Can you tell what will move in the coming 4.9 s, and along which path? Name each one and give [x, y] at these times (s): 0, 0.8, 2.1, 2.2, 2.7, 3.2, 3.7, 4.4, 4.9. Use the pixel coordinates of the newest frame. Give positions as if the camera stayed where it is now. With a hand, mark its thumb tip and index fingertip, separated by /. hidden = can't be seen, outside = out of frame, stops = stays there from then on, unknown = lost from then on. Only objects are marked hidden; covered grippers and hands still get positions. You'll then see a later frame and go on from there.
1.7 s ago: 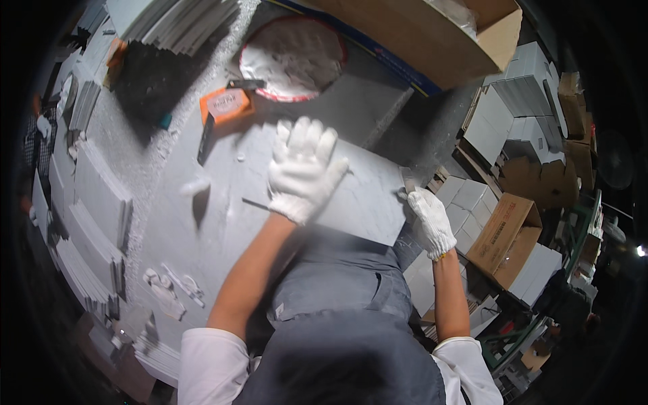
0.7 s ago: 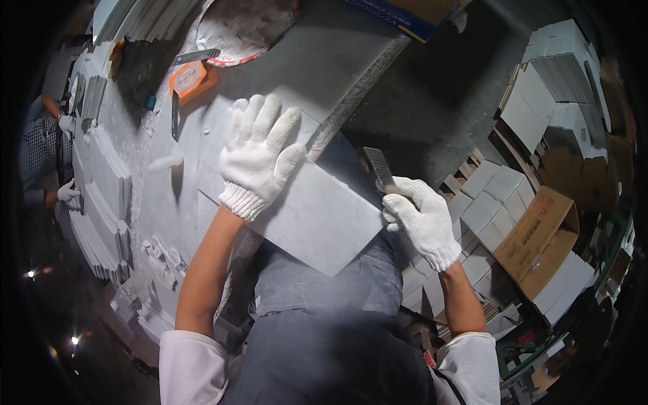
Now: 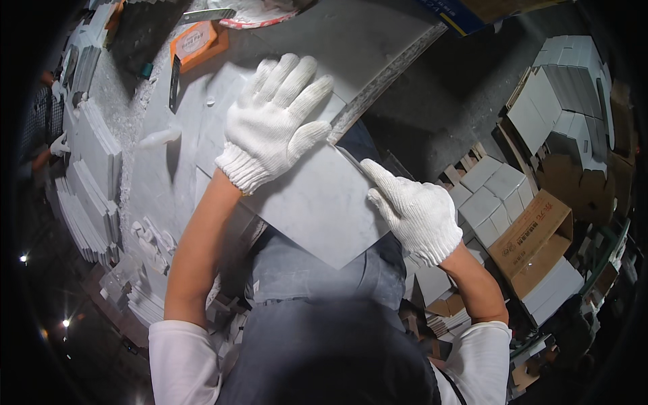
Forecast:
white rectangular marble tile: [299, 192] [293, 186] [298, 173] [299, 175] [297, 189] [300, 186] [299, 187] [310, 192] [312, 191]
flat metal scraper blade: [352, 160] hidden [394, 152] [405, 150] [384, 171] [360, 178] [352, 170] [404, 180] [320, 155]
left hand: [324, 123]/[324, 79] [328, 126]/[325, 83] [335, 119]/[327, 71] [338, 123]/[331, 78] [323, 122]/[321, 78] [324, 125]/[319, 79] [318, 123]/[319, 76] [310, 124]/[310, 79] [307, 125]/[305, 80]
right hand: [373, 197]/[366, 163] [375, 196]/[364, 162] [398, 173]/[398, 151] [413, 171]/[409, 159] [397, 203]/[398, 173] [376, 208]/[372, 174] [372, 204]/[368, 172] [417, 185]/[403, 190] [344, 160]/[322, 150]

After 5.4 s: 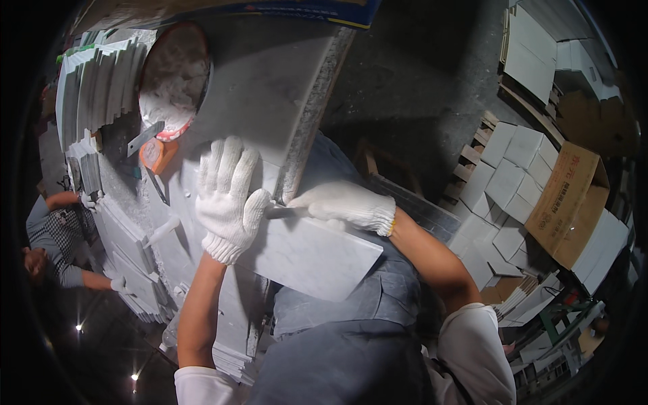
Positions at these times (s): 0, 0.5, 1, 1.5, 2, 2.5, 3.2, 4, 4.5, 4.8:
flat metal scraper blade: [289, 213] [298, 217] [328, 189] [329, 205] [316, 217] [312, 210] [316, 212] [327, 215] [319, 218] [326, 228]
right hand: [308, 210]/[291, 204] [315, 218]/[301, 215] [347, 206]/[322, 194] [354, 233]/[348, 210] [345, 245]/[327, 212] [358, 238]/[322, 202] [373, 242]/[330, 201] [366, 249]/[347, 213] [366, 254]/[335, 212] [365, 227]/[355, 192]

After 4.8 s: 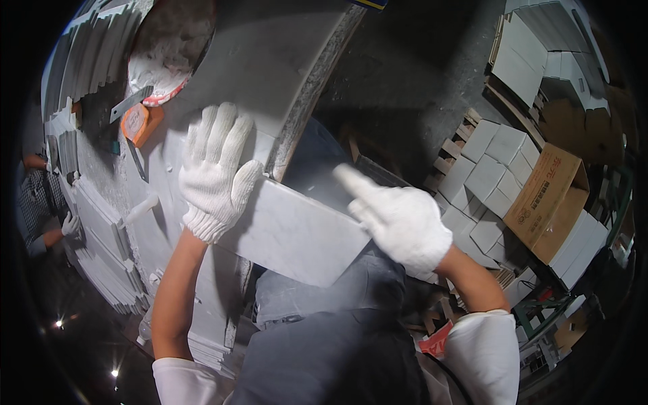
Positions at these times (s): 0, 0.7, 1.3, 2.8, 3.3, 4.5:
white rectangular marble tile: [275, 225] [280, 228] [281, 220] [282, 249] [247, 272] [269, 263]
flat metal scraper blade: [316, 207] [333, 231] hidden [352, 230] [380, 163] [331, 267]
left hand: [257, 159]/[243, 118] [270, 187]/[256, 138] [214, 211]/[207, 213] [261, 269]/[246, 265] [223, 291]/[217, 296] [270, 290]/[265, 267]
right hand: [357, 207]/[347, 171] [349, 243]/[331, 232] [414, 218]/[401, 206] [350, 274]/[361, 232] [392, 230]/[383, 167] [348, 293]/[342, 264]

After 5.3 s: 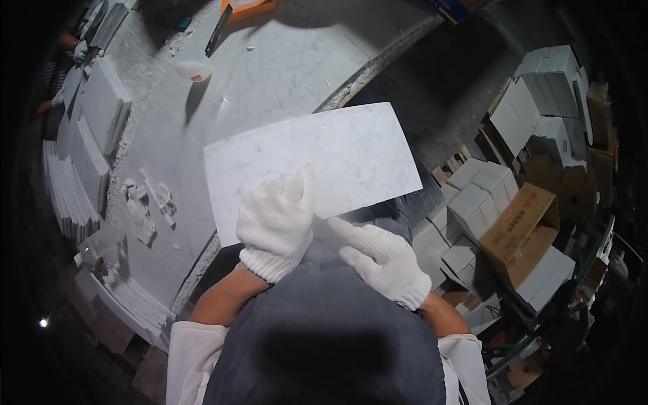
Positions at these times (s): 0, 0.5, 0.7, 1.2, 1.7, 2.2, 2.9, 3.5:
white rectangular marble tile: [312, 169] [278, 142] [247, 155] [222, 159] [222, 151] [223, 149] [209, 160] [212, 165]
flat metal scraper blade: [329, 234] [432, 130] [471, 87] [358, 18] outside outside [288, 62] [270, 93]
left hand: [296, 209]/[303, 166] [242, 165]/[249, 142] [213, 163]/[215, 142] [191, 164]/[189, 147] [187, 170]/[185, 144] [188, 173]/[183, 147] [193, 161]/[187, 142] [194, 168]/[189, 143]
right hand: [349, 243]/[341, 208] [488, 145]/[458, 130] [460, 101]/[436, 93] [373, 44]/[363, 32] outside outside [326, 51]/[319, 43] [313, 87]/[292, 67]

